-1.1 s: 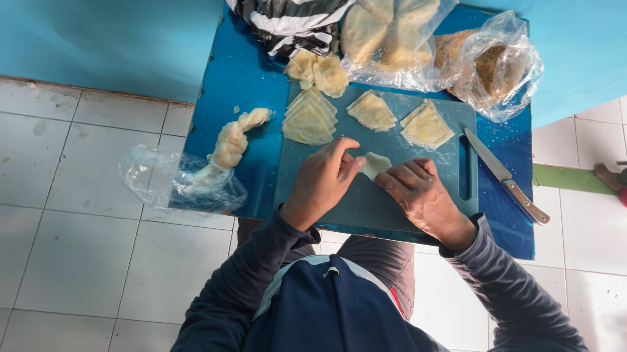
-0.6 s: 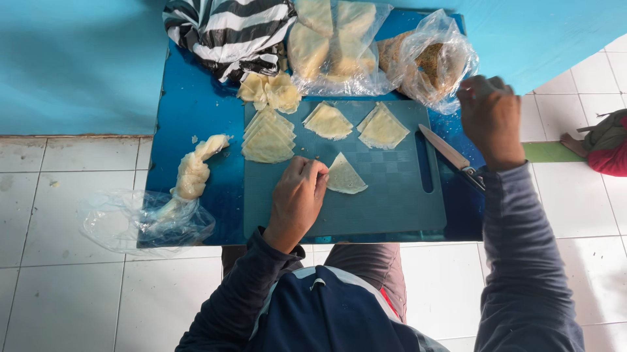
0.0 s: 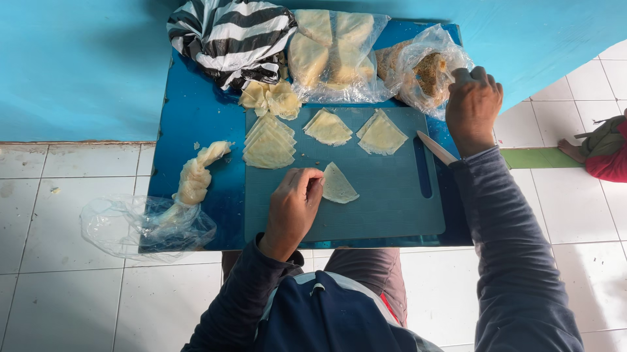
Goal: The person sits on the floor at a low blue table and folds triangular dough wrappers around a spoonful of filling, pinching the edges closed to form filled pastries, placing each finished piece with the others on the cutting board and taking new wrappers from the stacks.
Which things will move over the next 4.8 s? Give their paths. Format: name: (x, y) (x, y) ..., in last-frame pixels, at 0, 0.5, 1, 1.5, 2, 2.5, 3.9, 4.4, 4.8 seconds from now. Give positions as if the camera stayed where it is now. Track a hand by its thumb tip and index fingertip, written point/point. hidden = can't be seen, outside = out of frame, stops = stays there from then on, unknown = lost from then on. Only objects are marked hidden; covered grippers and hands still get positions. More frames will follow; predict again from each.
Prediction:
small clear plastic spoon: hidden (431, 95) (448, 90) (353, 185) (346, 189) (350, 185) hidden hidden hidden
left hand: (323, 180)/(320, 173) (321, 181)/(318, 174) (319, 181)/(316, 174) (310, 190)/(308, 183) (313, 191)/(309, 186) (312, 192)/(309, 185) (321, 198)/(320, 186) (318, 200)/(319, 185) (324, 211)/(319, 200)
right hand: (450, 83)/(452, 75) (427, 99)/(428, 92) (458, 100)/(455, 94) (377, 195)/(372, 190) (368, 198)/(362, 189) (373, 188)/(367, 183) (360, 198)/(349, 190) (333, 202)/(329, 192) (339, 212)/(331, 196)

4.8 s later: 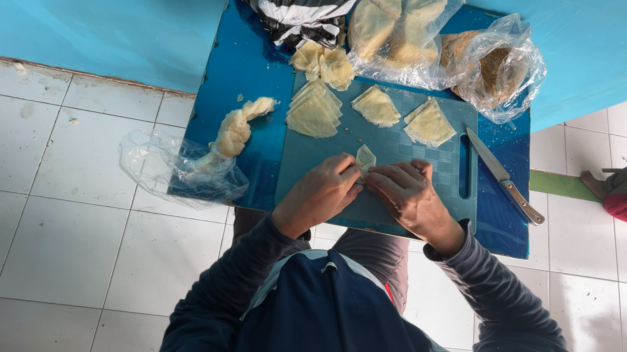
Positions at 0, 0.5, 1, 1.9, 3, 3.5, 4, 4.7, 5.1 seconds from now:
triangular dough wrapper: (364, 164) (364, 161) (364, 162) (365, 158) (363, 153) (360, 152) (365, 145) (343, 266) hidden
left hand: (358, 189)/(356, 177) (360, 161)/(355, 157) (361, 162)/(356, 154) (360, 167)/(355, 162) (359, 153)/(351, 149) (351, 130)/(347, 125) (346, 124)/(343, 117) (328, 152)/(330, 144) (278, 197)/(280, 191)
right hand: (373, 194)/(369, 176) (374, 164)/(373, 159) (370, 176)/(370, 167) (366, 171)/(367, 163) (372, 170)/(366, 150) (347, 181)/(365, 140) (372, 161)/(378, 124) (356, 270)/(352, 257) (336, 211)/(335, 198)

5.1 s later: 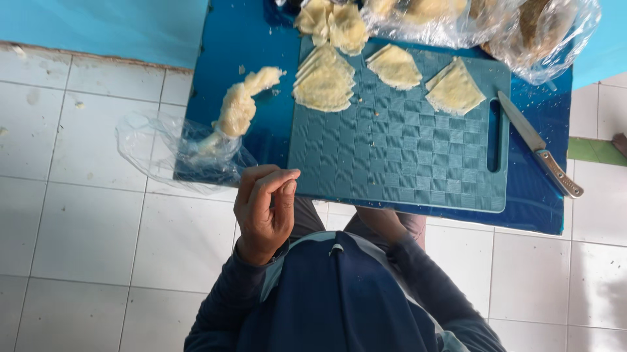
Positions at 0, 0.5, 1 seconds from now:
left hand: (290, 178)/(292, 172) (339, 154)/(335, 148) (347, 150)/(340, 141)
right hand: (351, 188)/(350, 174) (450, 134)/(451, 117) (454, 103)/(456, 91)

